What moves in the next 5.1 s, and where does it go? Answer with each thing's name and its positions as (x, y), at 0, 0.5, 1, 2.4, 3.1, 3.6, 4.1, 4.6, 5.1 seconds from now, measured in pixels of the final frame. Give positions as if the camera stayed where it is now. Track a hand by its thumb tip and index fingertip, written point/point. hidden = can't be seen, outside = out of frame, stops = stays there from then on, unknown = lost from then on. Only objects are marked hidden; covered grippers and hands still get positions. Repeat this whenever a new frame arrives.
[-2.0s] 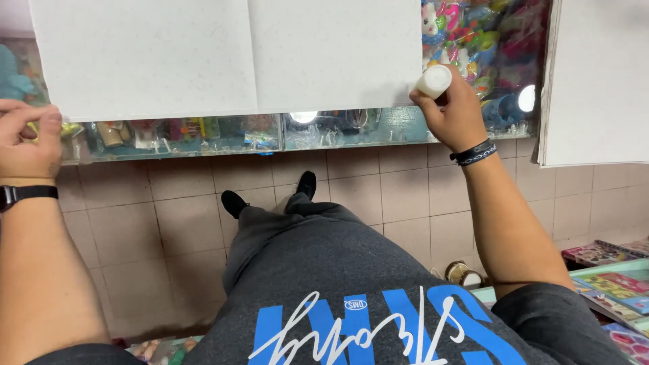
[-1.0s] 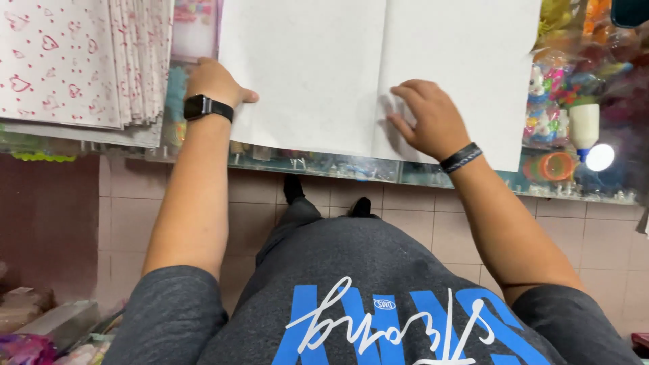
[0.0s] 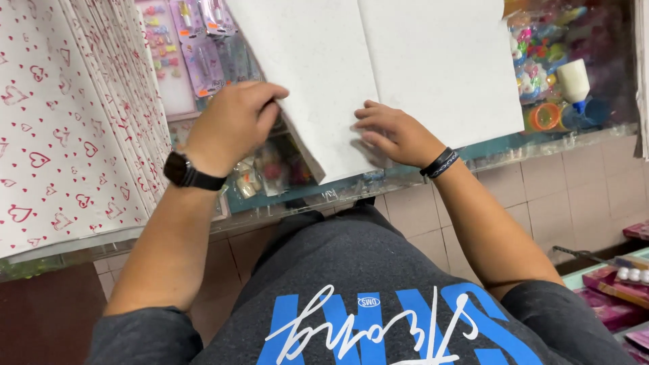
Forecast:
heart-patterned wrapping paper sheet with white back: (373, 61) (402, 69) (406, 68) (414, 73) (412, 78) (421, 71) (437, 77) (415, 66) (410, 77)
left hand: (272, 106)/(287, 99) (379, 101)/(390, 112) (411, 154)/(406, 160) (407, 206)/(433, 170) (373, 219)/(390, 183) (340, 205)/(349, 171) (340, 193)/(346, 148) (315, 10)/outside outside
right hand: (362, 136)/(354, 129) (407, 138)/(405, 122) (414, 136)/(416, 112) (414, 139)/(423, 123) (415, 135)/(420, 131) (375, 178)/(360, 171) (364, 188)/(346, 180) (358, 190)/(341, 186) (422, 205)/(420, 200)

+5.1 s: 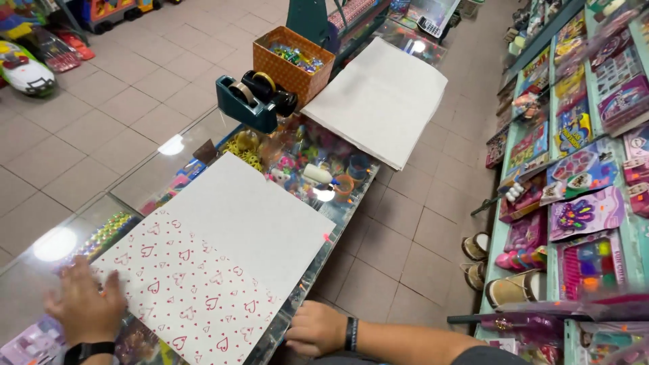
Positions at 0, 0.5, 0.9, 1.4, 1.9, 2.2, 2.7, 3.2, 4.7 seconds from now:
heart-patterned wrapping paper sheet with white back: (215, 259) (216, 258) (231, 257) (228, 250) (212, 250) (209, 258) (196, 278) (189, 299) (186, 302)
left hand: (112, 270)/(82, 256) (233, 281)/(202, 262) (239, 286)/(212, 262) (235, 280)/(206, 257) (250, 232)/(250, 231) (256, 238)/(260, 247) (244, 278)/(246, 284) (229, 319)/(232, 327) (256, 340)/(248, 343)
right hand: (288, 343)/(288, 337) (323, 253)/(320, 257) (339, 235)/(341, 244) (289, 204)/(279, 197) (268, 197)/(255, 184) (259, 228)/(246, 204) (260, 285)/(238, 244) (265, 327)/(232, 287) (269, 334)/(232, 297)

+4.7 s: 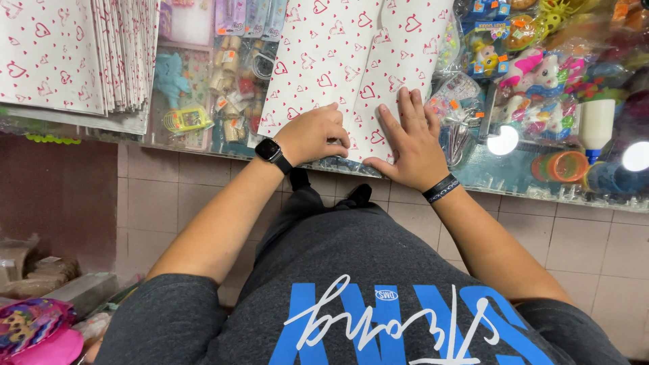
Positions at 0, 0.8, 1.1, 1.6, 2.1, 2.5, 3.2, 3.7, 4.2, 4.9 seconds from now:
heart-patterned wrapping paper sheet with white back: (355, 61) (355, 66) (355, 65) (399, 36) (378, 29) (362, 38) (363, 48) (359, 27) (355, 39) (353, 36)
right hand: (361, 166)/(380, 106) (362, 167)/(380, 106) (364, 166)/(380, 109) (406, 170)/(426, 117) (414, 147)/(440, 102) (434, 65)/(476, 18) outside (365, 130)/(382, 102) (326, 162)/(355, 118) (323, 160)/(354, 116)

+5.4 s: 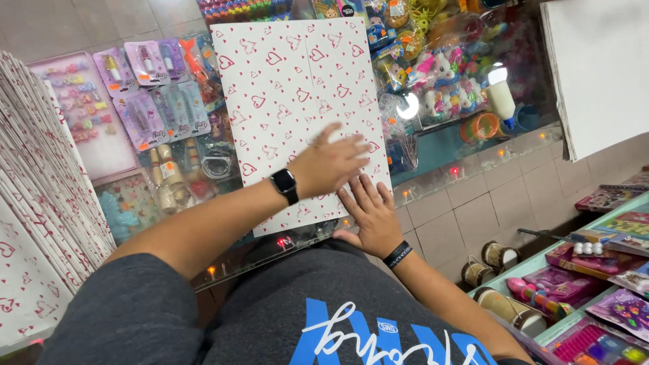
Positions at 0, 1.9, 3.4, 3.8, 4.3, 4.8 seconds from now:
heart-patterned wrapping paper sheet with white back: (302, 122) (303, 125) (317, 118) (311, 117) (316, 116) (324, 120)
right hand: (330, 238)/(337, 189) (334, 233)/(336, 191) (363, 173)/(360, 165) (336, 123)/(364, 78) (355, 171)/(380, 123) (373, 219)/(397, 173)

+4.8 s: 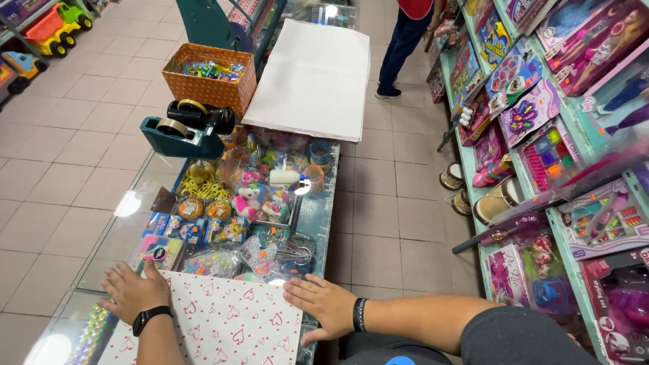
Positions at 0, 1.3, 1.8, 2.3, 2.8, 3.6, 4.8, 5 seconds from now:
heart-patterned wrapping paper sheet with white back: (208, 335) (199, 351) (207, 345) (200, 343) (237, 335) outside outside outside
left hand: (147, 260)/(119, 263) outside (308, 362)/(280, 359) outside outside outside outside outside
right hand: (304, 343)/(284, 293) (325, 349)/(286, 331) (333, 346)/(285, 333) (321, 303)/(292, 294) (330, 279)/(340, 286) outside outside outside

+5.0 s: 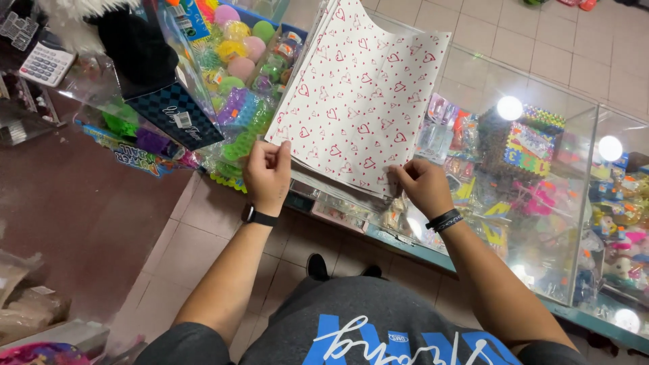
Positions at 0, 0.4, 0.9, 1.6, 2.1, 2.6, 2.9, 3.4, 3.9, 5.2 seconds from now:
heart-patterned wrapping paper sheet with white back: (360, 99) (360, 94) (362, 100) (359, 100) (358, 100) (354, 115) (358, 117) (358, 107) (361, 111) (350, 113)
left hand: (287, 144)/(281, 155) (363, 146)/(362, 121) (330, 111)/(320, 84) (318, 113)/(305, 87) (319, 102)/(306, 83) (357, 27)/(342, 2) (354, 34)/(340, 15) (352, 38)/(337, 19) (351, 38)/(337, 18) (380, 91)/(387, 71)
right hand: (393, 168)/(401, 178) (358, 188)/(374, 155) (360, 181)/(371, 148) (359, 176)/(374, 140) (364, 170)/(377, 138) (384, 55)/(422, 42) (386, 66)/(424, 53) (387, 74)/(421, 59) (389, 80)/(419, 60) (341, 144)/(359, 110)

